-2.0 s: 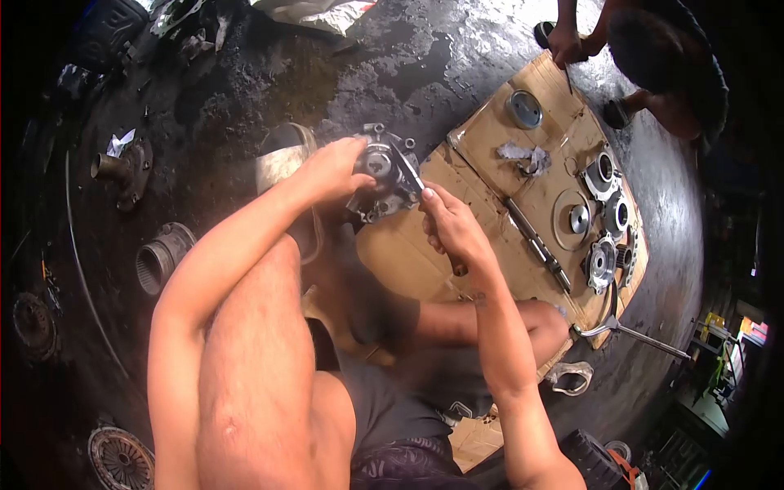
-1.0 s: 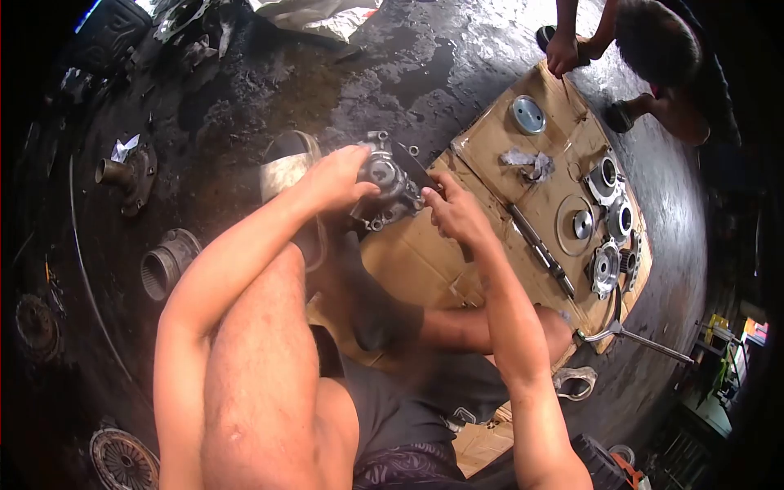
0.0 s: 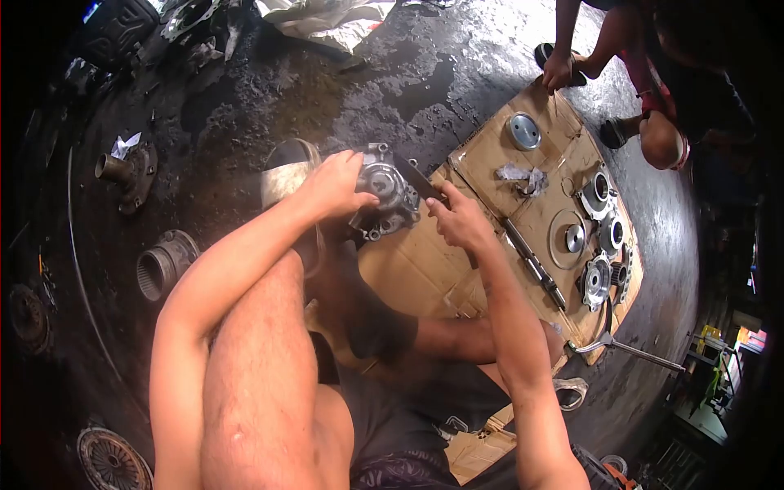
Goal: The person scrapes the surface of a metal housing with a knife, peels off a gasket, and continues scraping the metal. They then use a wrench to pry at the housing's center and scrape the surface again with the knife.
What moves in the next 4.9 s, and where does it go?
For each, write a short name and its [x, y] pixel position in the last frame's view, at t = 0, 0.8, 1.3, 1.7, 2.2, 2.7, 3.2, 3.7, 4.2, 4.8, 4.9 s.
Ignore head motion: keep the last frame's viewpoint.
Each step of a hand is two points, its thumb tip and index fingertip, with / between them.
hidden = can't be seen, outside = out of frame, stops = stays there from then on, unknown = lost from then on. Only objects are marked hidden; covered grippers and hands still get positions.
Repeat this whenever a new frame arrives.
knife with brown handle: [434, 196] [429, 191] [427, 190] [425, 203] [416, 219] [418, 215] [414, 214] [421, 212] [419, 203] [423, 199] [424, 196]
right hand: [430, 198]/[433, 190] [424, 194]/[428, 183] [427, 193]/[428, 185] [423, 207]/[421, 199] [418, 220]/[415, 215] [416, 216]/[415, 210] [414, 216]/[413, 208] [421, 214]/[421, 205] [421, 206]/[422, 195] stops

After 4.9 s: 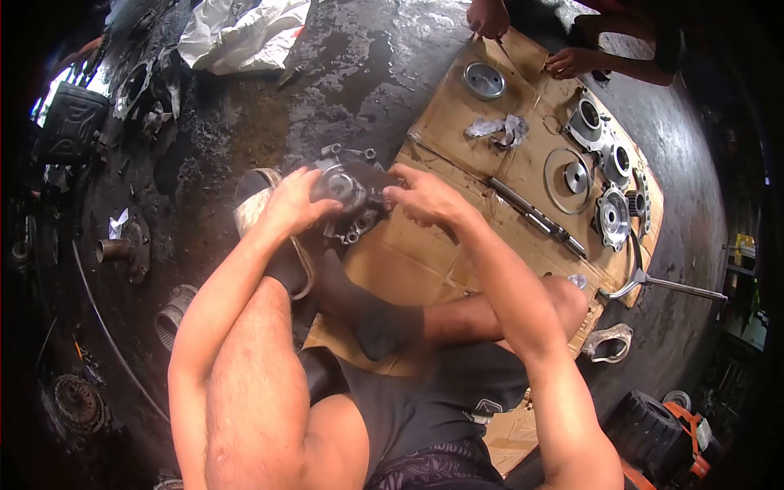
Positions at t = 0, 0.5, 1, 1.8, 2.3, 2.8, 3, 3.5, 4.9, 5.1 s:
knife with brown handle: [388, 184] [386, 177] [382, 167] [380, 170] [378, 173] [378, 206] [369, 214] stops
left hand: [339, 205]/[317, 169] [340, 205]/[317, 169] [337, 202]/[320, 174] [337, 203]/[320, 176] [339, 204]/[318, 176] [339, 208]/[315, 171] [337, 208]/[315, 172] [331, 217]/[316, 178] stops
right hand: [388, 188]/[388, 177] [387, 183]/[385, 172] [382, 179]/[384, 163] [384, 178]/[383, 164] [379, 181]/[380, 169] [370, 210]/[374, 208] [362, 219]/[367, 215] stops

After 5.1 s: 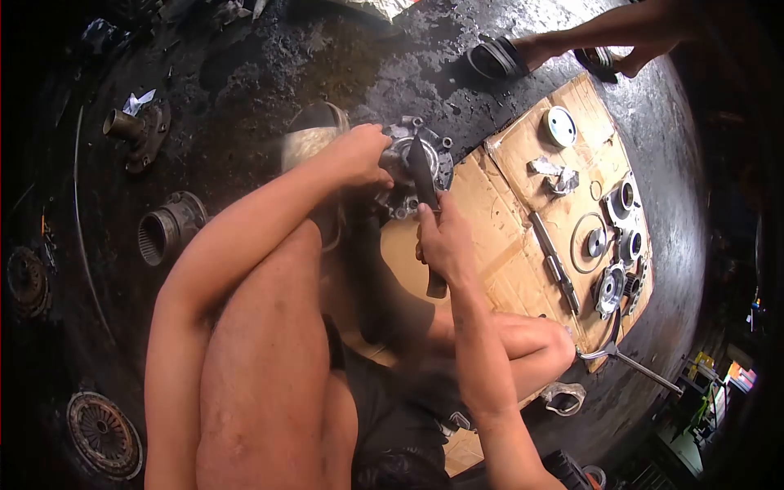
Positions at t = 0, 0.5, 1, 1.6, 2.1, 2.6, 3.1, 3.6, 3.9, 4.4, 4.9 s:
knife with brown handle: [429, 203] [434, 201] [430, 212] [434, 185] [444, 182] [423, 165] [444, 162] [440, 165] [435, 160] [440, 161] [436, 133]
gray metal housing: [413, 165] [414, 166] [413, 165] [412, 165] [432, 177] stops
crumpled gray-white rag strip: [554, 174] [554, 174] [554, 174] [554, 174] [554, 174] [554, 174] [550, 175] [463, 155] [455, 154] [499, 147] [496, 143]
left hand: [389, 181]/[382, 143] [387, 183]/[385, 140] [387, 185]/[386, 139] [386, 185]/[385, 139] [435, 153]/[430, 147] [434, 150]/[439, 159] [442, 171]/[440, 160] [439, 173]/[435, 162] [430, 168]/[428, 148] [431, 169]/[432, 149] [404, 149]/[430, 111]
right hand: [424, 202]/[428, 197] [426, 202]/[430, 196] [428, 211]/[432, 205] [430, 177]/[429, 183] [440, 180]/[434, 175] [464, 168]/[471, 154] [555, 170]/[558, 173] [478, 171]/[479, 157] [460, 143]/[468, 138] [516, 130]/[518, 132] [506, 137]/[514, 131]

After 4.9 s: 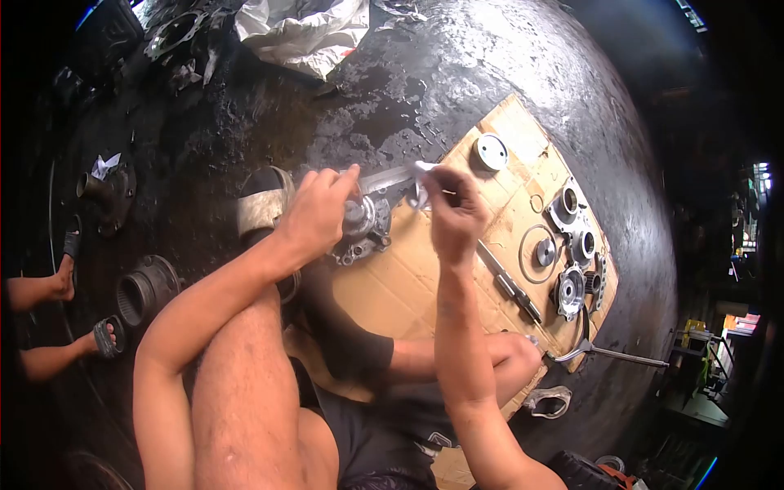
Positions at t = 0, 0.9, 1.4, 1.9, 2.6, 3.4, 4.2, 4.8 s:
knife with brown handle: [364, 185] [364, 185] [365, 187] [380, 246] [372, 252] stops
crumpled gray-white rag strip: [421, 183] [440, 190] [428, 200] stops
left hand: [337, 203]/[356, 165] [338, 200]/[355, 168] [368, 205]/[376, 190] [331, 212]/[330, 185] [329, 214]/[326, 190] stops
right hand: [425, 177]/[432, 170] [497, 179]/[502, 176] [350, 231]/[357, 212] [378, 264]/[382, 252] [373, 271]/[377, 259] stops

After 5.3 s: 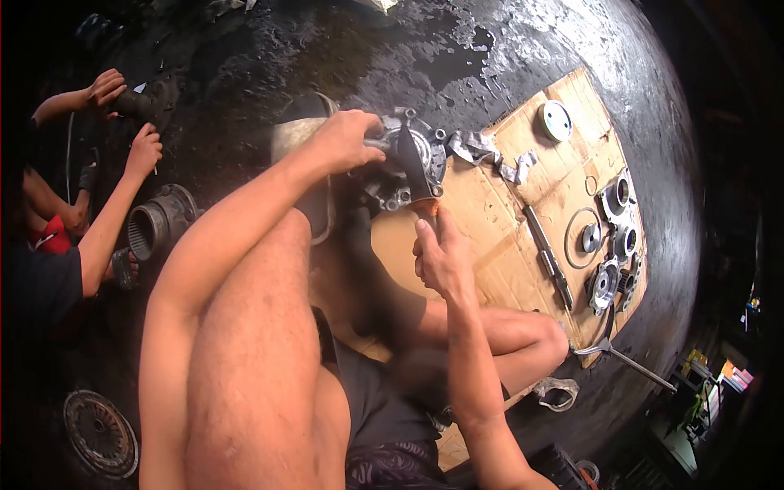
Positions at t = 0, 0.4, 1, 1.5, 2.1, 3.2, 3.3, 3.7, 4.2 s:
knife with brown handle: [423, 197] [459, 206] [444, 225] [432, 209] [423, 201] [419, 198] [424, 206] [420, 198] [425, 206]
gray metal housing: [402, 158] [402, 157] [402, 145] [404, 145] [406, 143] [406, 148] [404, 142] [405, 139] [411, 144]
left hand: [379, 152]/[378, 124] [353, 142]/[367, 131] [378, 133]/[395, 110] [393, 148]/[398, 108] [392, 147]/[397, 107] [396, 157]/[398, 113] [396, 156]/[396, 111] [393, 155]/[394, 109] [403, 159]/[397, 109]
right hand: [419, 219]/[420, 211] [456, 224]/[451, 217] [442, 243]/[439, 229] [435, 215]/[417, 216] [426, 208]/[408, 207] [421, 209]/[407, 216] [424, 209]/[408, 212] [418, 209]/[407, 207] [430, 223]/[442, 205]

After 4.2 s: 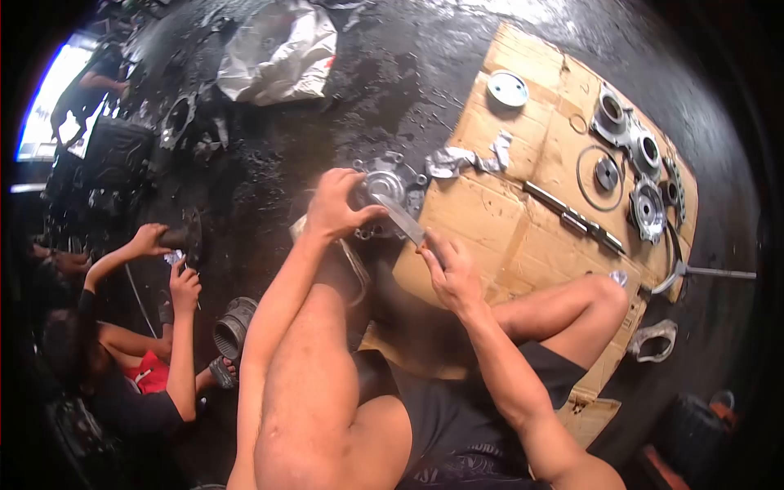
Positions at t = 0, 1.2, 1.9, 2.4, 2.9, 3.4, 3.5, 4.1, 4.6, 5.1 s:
knife with brown handle: [419, 236] [425, 215] [424, 210] [431, 215] [431, 217] [432, 217] [432, 217] [432, 221] [427, 223] [424, 231]
left hand: [384, 209]/[361, 173] [387, 194]/[358, 177] [389, 186]/[355, 178] [395, 188]/[359, 174] [396, 192]/[360, 175] [397, 195]/[361, 175] [396, 193]/[359, 175] [396, 195]/[359, 174] [391, 200]/[360, 171] [379, 206]/[353, 174]
right hand: [429, 248]/[434, 228] [432, 229]/[432, 214] [434, 220]/[435, 207] [433, 220]/[432, 213] [434, 223]/[432, 215] [434, 223]/[432, 217] [435, 222]/[433, 214] [434, 226]/[431, 220] [432, 227]/[427, 224] [430, 232]/[421, 230]

